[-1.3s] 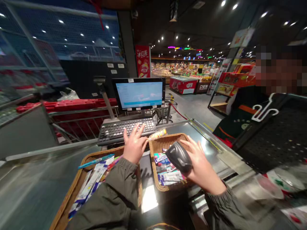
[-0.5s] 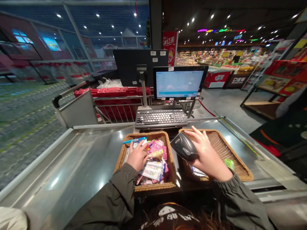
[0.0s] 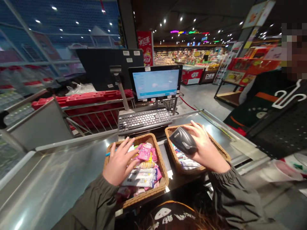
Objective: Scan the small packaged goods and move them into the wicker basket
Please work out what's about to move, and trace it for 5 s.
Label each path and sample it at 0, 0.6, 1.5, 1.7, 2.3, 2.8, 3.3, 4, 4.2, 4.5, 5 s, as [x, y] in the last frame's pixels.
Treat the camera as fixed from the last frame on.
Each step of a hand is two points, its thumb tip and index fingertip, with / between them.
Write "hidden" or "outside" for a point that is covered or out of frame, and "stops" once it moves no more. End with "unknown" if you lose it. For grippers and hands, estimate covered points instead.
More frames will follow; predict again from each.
black barcode scanner: [183, 140] [215, 134] [211, 127] [210, 129] [213, 129] [211, 131] [209, 136] [204, 140] [198, 141] [177, 148] [163, 153]
white and blue snack stick packet: hidden hidden hidden hidden [186, 137] [192, 122] [194, 118] [186, 118] [170, 122] [140, 142] [121, 167]
left hand: [137, 159]/[139, 152] [186, 146]/[185, 141] [180, 147]/[182, 145] [180, 147]/[181, 146] [182, 132]/[183, 135] [184, 120]/[183, 125] [185, 116]/[184, 122] [176, 118]/[176, 124] [160, 123]/[160, 129] [129, 142]/[130, 148] [113, 151]/[116, 150]
right hand: [185, 149]/[181, 136] [217, 140]/[214, 129] [213, 133]/[210, 125] [212, 134]/[209, 125] [214, 134]/[211, 127] [214, 137]/[210, 128] [211, 141]/[206, 130] [208, 146]/[202, 135] [201, 148]/[195, 137] [182, 155]/[175, 143] [168, 162]/[161, 149]

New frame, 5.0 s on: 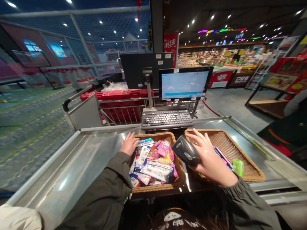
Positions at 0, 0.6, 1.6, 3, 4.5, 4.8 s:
black barcode scanner: [186, 150] [224, 141] [250, 139] [242, 142] [210, 149] [204, 150]
white and blue snack stick packet: hidden hidden hidden [217, 121] [185, 123] [178, 123]
left hand: [137, 141]/[140, 141] [185, 142]/[185, 139] [206, 143]/[210, 144] [201, 120]/[206, 120] [166, 124]/[178, 121] [161, 125]/[172, 122]
right hand: [191, 160]/[185, 147] [224, 150]/[221, 137] [249, 143]/[248, 134] [243, 147]/[238, 136] [217, 157]/[209, 145] [211, 157]/[202, 144]

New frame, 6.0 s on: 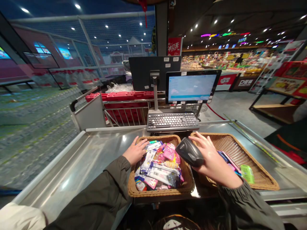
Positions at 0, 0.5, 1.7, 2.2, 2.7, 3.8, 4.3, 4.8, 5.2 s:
black barcode scanner: [189, 152] [197, 154] [275, 153] [273, 151] [268, 148] [238, 149] [216, 148] [201, 150] [224, 147]
white and blue snack stick packet: hidden hidden hidden hidden [229, 126] [211, 122] [168, 142] [160, 150] [160, 150]
left hand: [145, 153]/[144, 154] [158, 144]/[159, 142] [216, 169]/[217, 168] unknown
right hand: [194, 162]/[187, 147] [201, 164]/[194, 150] [277, 162]/[272, 149] [275, 159]/[269, 147] [268, 156]/[264, 142] [242, 158]/[235, 144] [221, 157]/[214, 144] [207, 158]/[199, 144] [225, 156]/[222, 143]

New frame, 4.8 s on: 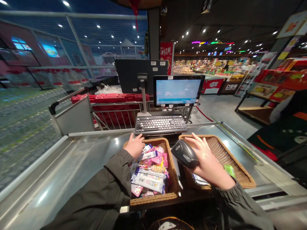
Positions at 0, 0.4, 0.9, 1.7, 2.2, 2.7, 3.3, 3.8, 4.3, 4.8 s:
black barcode scanner: [185, 154] [205, 150] [238, 152] [240, 144] [239, 144] [230, 146] [223, 150] [203, 149] [186, 148] [189, 151]
white and blue snack stick packet: hidden hidden hidden hidden [210, 135] [204, 127] [195, 127] [165, 133] [142, 149] [142, 149]
left hand: [142, 150]/[143, 150] [166, 140]/[168, 135] [204, 170]/[203, 166] [205, 170]/[204, 167] [202, 135]/[199, 136] [194, 129]/[193, 128] [185, 130]/[185, 127] [156, 138]/[155, 137] [135, 152]/[135, 151] [158, 147]/[158, 141]
right hand: [189, 162]/[183, 148] [206, 159]/[203, 146] [240, 160]/[236, 147] [240, 151]/[237, 139] [240, 150]/[237, 139] [231, 152]/[227, 141] [226, 157]/[221, 145] [205, 157]/[201, 144] [190, 157]/[184, 144] [192, 160]/[188, 147]

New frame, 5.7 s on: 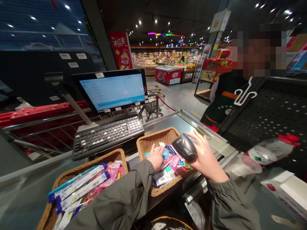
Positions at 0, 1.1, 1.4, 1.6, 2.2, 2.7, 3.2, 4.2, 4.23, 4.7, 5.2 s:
black barcode scanner: [184, 148] [186, 140] [185, 142] [182, 144] [172, 152] [165, 161] [144, 172] [122, 186] [123, 186] [154, 171] [188, 153]
white and blue snack stick packet: hidden [163, 142] [159, 133] [158, 134] [148, 136] [138, 143] [106, 161] [64, 194] [64, 194] hidden hidden
left hand: [164, 167]/[162, 162] [158, 140]/[158, 142] [153, 137]/[153, 139] [148, 142]/[150, 144] [132, 149]/[138, 150] [119, 160]/[122, 163] [77, 188]/[83, 187] outside outside [103, 198]/[107, 187] [162, 164]/[160, 156]
right hand: [186, 155]/[182, 142] [187, 147]/[185, 137] [186, 148]/[183, 138] [184, 150]/[180, 138] [174, 159]/[170, 146] [166, 170]/[162, 156] [148, 182]/[142, 167] [125, 197]/[119, 181] [126, 197]/[121, 181] [155, 182]/[153, 166] [189, 162]/[186, 149]

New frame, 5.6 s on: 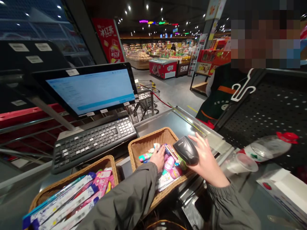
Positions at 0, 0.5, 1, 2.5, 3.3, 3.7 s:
black barcode scanner: [186, 150] [188, 147] [185, 147] [145, 171] [122, 184] [117, 189]
pink candy tube: hidden hidden [150, 141] [105, 152] [69, 191] [63, 201]
left hand: [165, 165]/[166, 155] [161, 150]/[162, 150] [139, 142]/[141, 141] [87, 162]/[91, 157] [52, 205]/[52, 202] [49, 216]/[49, 206]
right hand: [186, 160]/[184, 146] [187, 155]/[186, 144] [185, 155]/[183, 144] [147, 180]/[141, 165] [127, 197]/[120, 182] [123, 203]/[116, 186]

